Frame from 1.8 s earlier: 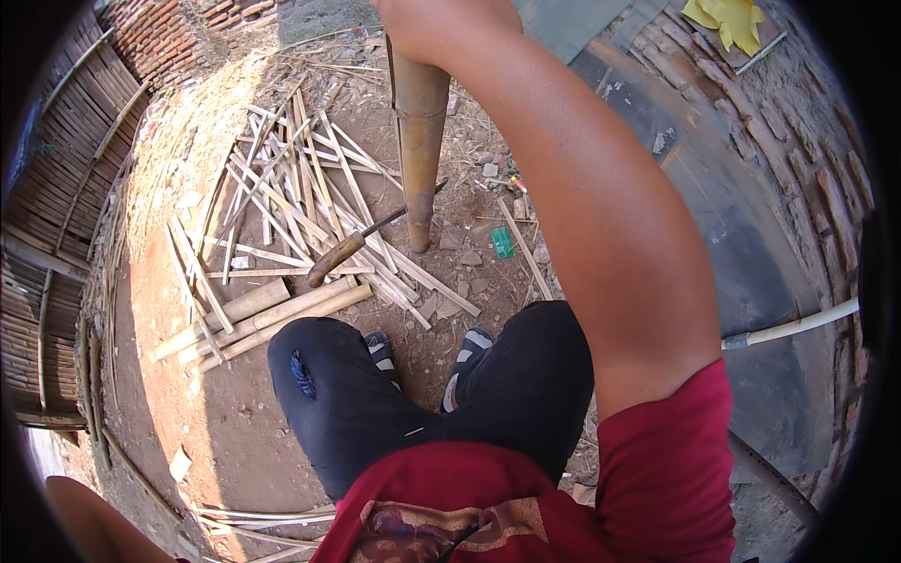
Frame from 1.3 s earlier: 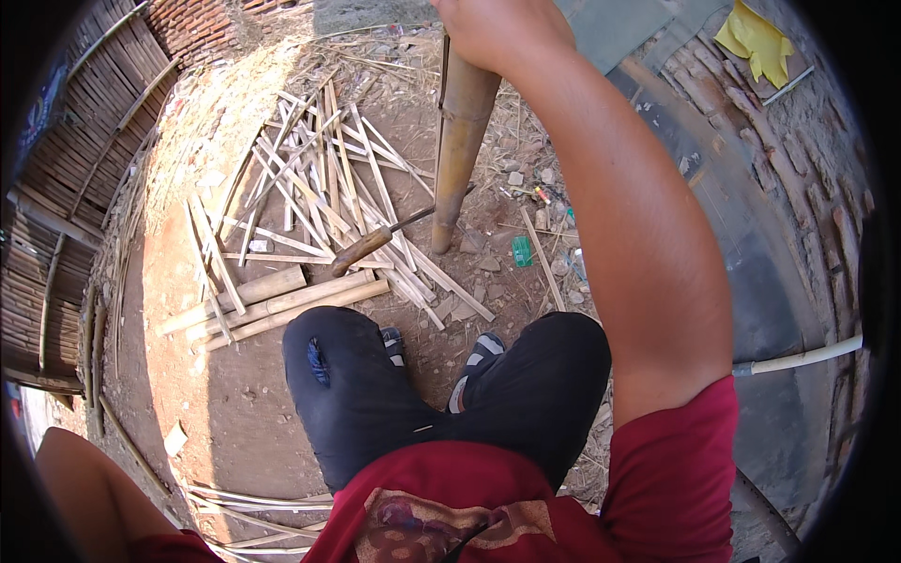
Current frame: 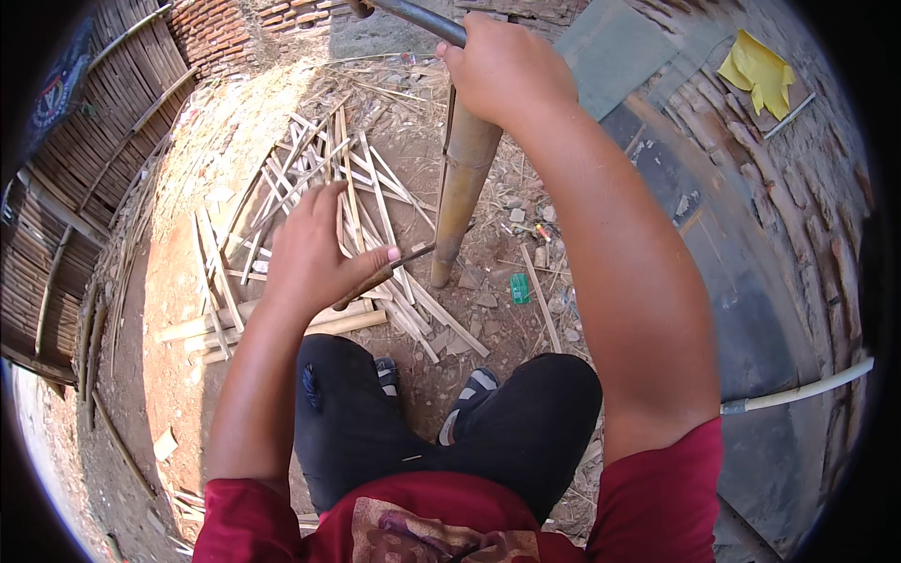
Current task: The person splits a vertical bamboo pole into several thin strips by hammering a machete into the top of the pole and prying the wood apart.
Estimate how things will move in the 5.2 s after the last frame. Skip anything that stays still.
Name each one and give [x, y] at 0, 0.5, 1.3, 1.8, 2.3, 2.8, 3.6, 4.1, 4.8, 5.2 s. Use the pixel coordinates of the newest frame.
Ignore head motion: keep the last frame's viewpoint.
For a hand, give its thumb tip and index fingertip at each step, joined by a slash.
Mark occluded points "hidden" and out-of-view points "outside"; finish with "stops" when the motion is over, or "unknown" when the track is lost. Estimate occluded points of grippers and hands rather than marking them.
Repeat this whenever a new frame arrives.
thick bamboo pole: [465, 172] [447, 164] [428, 160] [414, 168] [424, 169] [432, 165] [431, 167] [423, 176] [441, 167] [457, 160]
machete with wooden handle: [397, 263] [378, 246] [374, 238] [367, 238] [368, 239] [372, 236] [370, 241] [367, 242] [374, 235] [378, 229]
hammer with dark handle: [421, 17] [524, 23] [476, 240] [499, 223] [508, 202] [480, 240] [493, 217] [506, 207] [536, 214] [473, 202]
left hand: [387, 273]/[335, 210] [364, 270]/[346, 264] [344, 261]/[338, 258] [338, 260]/[333, 258] [340, 260]/[335, 258] [345, 255]/[340, 254] [342, 260]/[338, 258] [339, 263]/[337, 261] [348, 255]/[350, 254] [367, 253]/[363, 249]
right hand: [443, 47]/[477, 55] [499, 31]/[523, 51] [479, 265]/[491, 269] [491, 252]/[503, 253] [491, 240]/[499, 245] [484, 265]/[494, 263] [489, 253]/[497, 252] [496, 241]/[505, 242] [517, 243]/[522, 253] [470, 243]/[465, 249]

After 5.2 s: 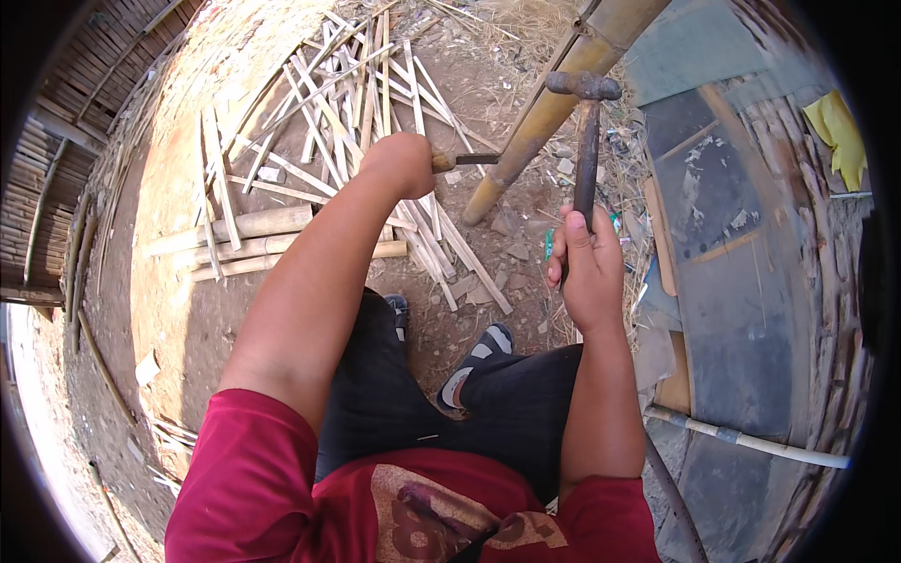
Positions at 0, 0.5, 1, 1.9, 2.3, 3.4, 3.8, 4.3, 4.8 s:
thick bamboo pole: [556, 101] [562, 113] [574, 107] [573, 103] [565, 97] [576, 104] [570, 110] [578, 108] [568, 103]
machete with wooden handle: [462, 159] [466, 165] [469, 170] [462, 175] [458, 174] [461, 175] [461, 178] [464, 179] [455, 182]
hammer with dark handle: [587, 162] [600, 145] [542, 189] [538, 180] [545, 171] [555, 165] [567, 168] [511, 208] [535, 186]
left hand: [420, 179]/[414, 172] [418, 185]/[419, 181] [422, 190]/[422, 185] [416, 194]/[418, 188] [416, 199]/[418, 193] [418, 195]/[421, 192] [421, 198]/[422, 195] [428, 202]/[426, 197] [421, 202]/[419, 194]
right hand: [573, 211]/[559, 213] [566, 194]/[560, 201] [532, 222]/[532, 233] [526, 220]/[532, 228] [533, 214]/[536, 225] [535, 210]/[536, 222] [539, 210]/[540, 221] [506, 242]/[517, 248] [526, 225]/[535, 234]

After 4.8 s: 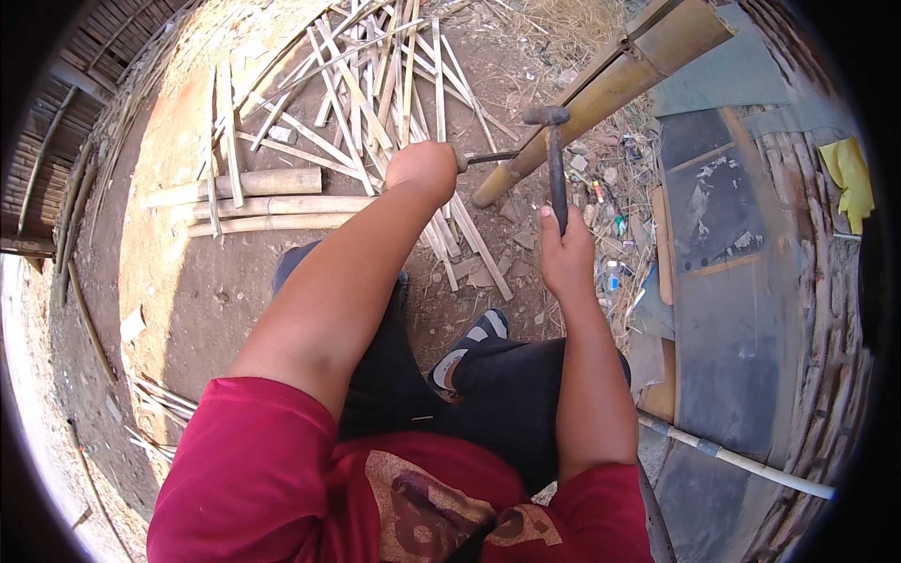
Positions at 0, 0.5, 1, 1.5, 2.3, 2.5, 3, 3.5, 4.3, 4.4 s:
thick bamboo pole: [598, 99] [604, 96] [596, 98] [589, 109] [605, 95] [602, 100] [648, 197] [640, 146] [549, 110] [556, 108]
machete with wooden handle: [476, 159] [476, 160] [473, 163] [474, 160] [474, 163] [474, 165] [499, 199] [472, 173] [455, 152] [455, 157]
hammer with dark handle: [558, 173] [573, 163] [530, 188] [594, 159] [573, 178] [545, 173] [611, 186] [670, 249] [574, 197] [584, 190]
left hand: [439, 175]/[438, 167] [438, 179]/[437, 172] [437, 176]/[436, 170] [436, 180]/[436, 174] [437, 182]/[438, 177] [436, 183]/[437, 177] [461, 210]/[463, 203] [431, 181]/[439, 178] [418, 156]/[420, 158] [416, 162]/[419, 163]
right hand: [544, 210]/[551, 221] [538, 205]/[543, 214] [526, 217]/[532, 226] [564, 194]/[568, 208] [549, 209]/[549, 219] [538, 206]/[541, 217] [587, 227]/[587, 241] [652, 280]/[647, 293] [566, 223]/[569, 237] [575, 215]/[576, 230]

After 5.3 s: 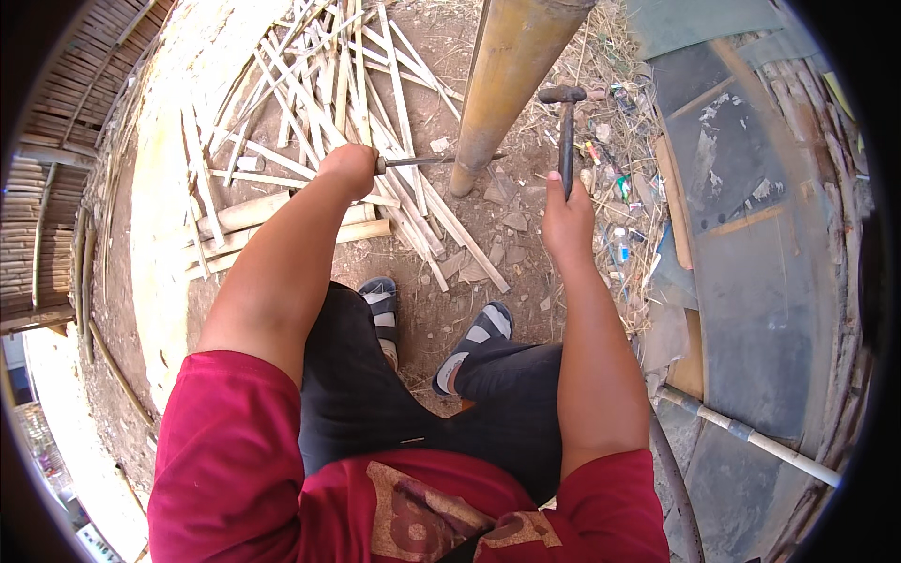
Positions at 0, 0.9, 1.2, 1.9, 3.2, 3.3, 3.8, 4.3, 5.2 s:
thick bamboo pole: [500, 82] [491, 82] [490, 84] [589, 74] [593, 82] [600, 81] [589, 60] [579, 71] [621, 102]
machete with wooden handle: [401, 162] [402, 164] [401, 167] [434, 168] [429, 174] [424, 187] [427, 181] [435, 178] [402, 170]
hammer with dark handle: [566, 144] [531, 161] [536, 146] [602, 209] [485, 174] [478, 210] [472, 212] [580, 143] [631, 129]
left hand: [356, 175]/[366, 172] [361, 181]/[369, 176] [360, 187]/[371, 181] [398, 183]/[406, 181] [396, 191]/[401, 191] [394, 190]/[397, 188] [396, 194]/[404, 192] [401, 196]/[409, 193] [372, 191]/[375, 183]
right hand: [551, 174]/[550, 198] [521, 187]/[526, 203] [523, 177]/[525, 191] [594, 206]/[583, 222] [481, 207]/[486, 222] [481, 221]/[490, 235] [478, 231]/[491, 246] [575, 172]/[562, 197] [590, 102]/[609, 105]

